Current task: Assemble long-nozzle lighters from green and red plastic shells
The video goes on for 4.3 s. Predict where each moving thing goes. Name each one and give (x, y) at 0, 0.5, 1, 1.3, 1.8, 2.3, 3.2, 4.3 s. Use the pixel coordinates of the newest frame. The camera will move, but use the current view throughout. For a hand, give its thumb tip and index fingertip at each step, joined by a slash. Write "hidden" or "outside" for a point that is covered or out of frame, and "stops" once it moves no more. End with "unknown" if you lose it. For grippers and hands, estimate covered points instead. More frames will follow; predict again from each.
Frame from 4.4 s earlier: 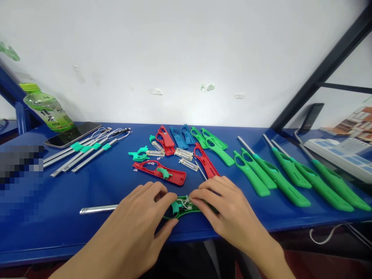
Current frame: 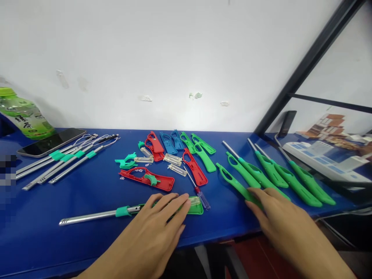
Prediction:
green lighter body with long metal nozzle: (145, 209) (145, 210) (146, 212) (153, 213) (155, 213) (151, 215) (154, 215) (149, 200)
green plastic cover shell: (239, 187) (239, 189) (239, 192) (239, 193) (193, 202) (168, 210) (172, 209) (161, 195)
left hand: (183, 221)/(196, 204) (176, 218)/(195, 205) (170, 217)/(189, 196) (140, 190)/(160, 182) (147, 210)/(160, 182) (134, 211)/(151, 206) (134, 209)/(145, 214) (124, 196)/(133, 197)

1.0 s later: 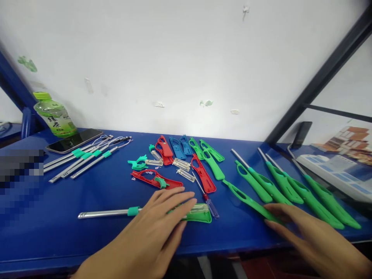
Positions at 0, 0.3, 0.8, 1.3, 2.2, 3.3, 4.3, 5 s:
green lighter body with long metal nozzle: (157, 213) (165, 214) (167, 215) (161, 217) (163, 217) (159, 202) (158, 189) (163, 204)
green plastic cover shell: (249, 203) (249, 204) (203, 208) (178, 213) (181, 213) (172, 198) (175, 188) (178, 201)
left hand: (179, 220)/(198, 202) (153, 191)/(172, 185) (158, 211)/(172, 185) (145, 211)/(161, 209) (144, 210)/(154, 216) (136, 196)/(144, 198) (132, 188)/(143, 179) (133, 199)/(145, 211)

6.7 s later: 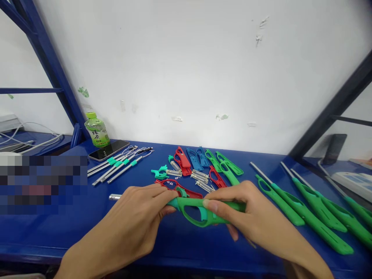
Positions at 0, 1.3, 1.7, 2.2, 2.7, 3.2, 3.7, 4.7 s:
green lighter body with long metal nozzle: (191, 208) (188, 184) (189, 191) (183, 218) (210, 229) stops
green plastic cover shell: (206, 211) (197, 185) (198, 189) (197, 223) (206, 227) stops
small screwdriver with red and purple handle: (250, 242) (250, 242) (250, 242) (250, 242) (236, 209) (261, 211) (277, 216) hidden
left hand: (168, 203)/(174, 211) (160, 184)/(166, 174) (170, 192)/(177, 190) (166, 217)/(171, 224) (172, 191)/(175, 196) (181, 180)/(181, 169) unknown
right hand: (198, 203)/(206, 226) (208, 196)/(195, 191) (210, 199)/(198, 193) (232, 204)/(235, 214) (238, 212)/(238, 218) (248, 211)/(253, 221) (252, 211)/(255, 219) (266, 189)/(263, 205)

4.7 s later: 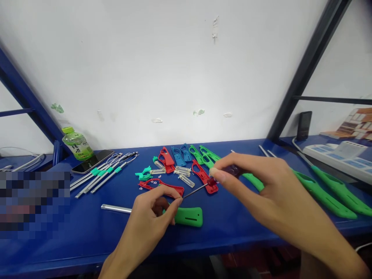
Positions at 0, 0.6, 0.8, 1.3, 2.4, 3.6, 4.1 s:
small screwdriver with red and purple handle: (210, 181) (209, 182) (210, 183) (209, 184) (211, 183) (219, 178) (216, 183)
tiny metal screw: (183, 198) (183, 200) (183, 201) (182, 202) (183, 201) (190, 207) (192, 210)
left hand: (182, 197)/(180, 201) (180, 198)/(182, 207) (178, 199)/(181, 209) (177, 197)/(179, 209) (179, 198)/(180, 208) (191, 208)/(189, 218) (191, 210)/(193, 219)
right hand: (211, 170)/(213, 184) (211, 171)/(211, 184) (211, 171)/(212, 185) (211, 170)/(212, 186) (212, 170)/(214, 185) (230, 166)/(212, 158) (219, 174)/(203, 166)

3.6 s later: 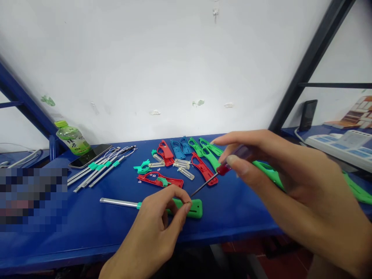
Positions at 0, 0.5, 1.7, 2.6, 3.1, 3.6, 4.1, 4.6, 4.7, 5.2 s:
green lighter body with long metal nozzle: (173, 206) (173, 206) (154, 204) (154, 205) stops
green plastic cover shell: (181, 207) (181, 207) (159, 200) (195, 206) (196, 207) (196, 207) (196, 207) (184, 205) (184, 204) (196, 206)
small screwdriver with red and purple handle: (222, 170) (219, 175) (210, 183) (206, 184) (204, 177) (206, 175) (206, 178) (207, 179) (208, 179) (205, 175)
left hand: (191, 201)/(189, 210) (191, 203)/(193, 211) (196, 202)/(201, 206) (192, 197)/(197, 205) (192, 193)/(196, 204) (195, 195)/(196, 205) (197, 194)/(198, 203) stops
right hand: (234, 156)/(214, 148) (222, 166)/(204, 157) (205, 181)/(191, 181) (205, 173)/(193, 177) (179, 176)/(194, 172) (177, 171)/(212, 180) (188, 168)/(219, 178) (190, 170)/(219, 180) (186, 172)/(219, 181) (181, 172)/(211, 177)

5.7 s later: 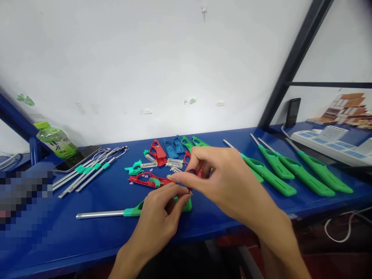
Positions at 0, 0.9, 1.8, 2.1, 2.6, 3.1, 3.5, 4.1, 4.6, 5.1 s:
green lighter body with long metal nozzle: (140, 209) (140, 208) (140, 209) (140, 209) (150, 208) (175, 209) (176, 214) (180, 216) (183, 218) (185, 218)
green plastic cover shell: (186, 205) (185, 205) (184, 205) (182, 203) (169, 205) (199, 214) (196, 212) (203, 216) (203, 218) (204, 219)
small screwdriver with red and purple handle: (192, 177) (190, 181) (198, 171) (235, 154) (227, 176) (223, 171) stops
left hand: (187, 194)/(190, 203) (186, 192)/(191, 199) (183, 193)/(190, 197) (180, 197)/(189, 199) (162, 208)/(165, 196) (182, 214)/(192, 197) (174, 210)/(187, 206) (184, 220)/(190, 202) (180, 215)/(193, 208) (183, 218)/(197, 205)
right hand: (170, 173)/(194, 181) (183, 167)/(180, 180) (191, 157)/(211, 166) (244, 148)/(249, 153) (231, 179)/(232, 178) (209, 220)/(201, 210) (209, 220)/(202, 208) (209, 232)/(206, 211) (210, 232)/(208, 215) (206, 227)/(203, 212)

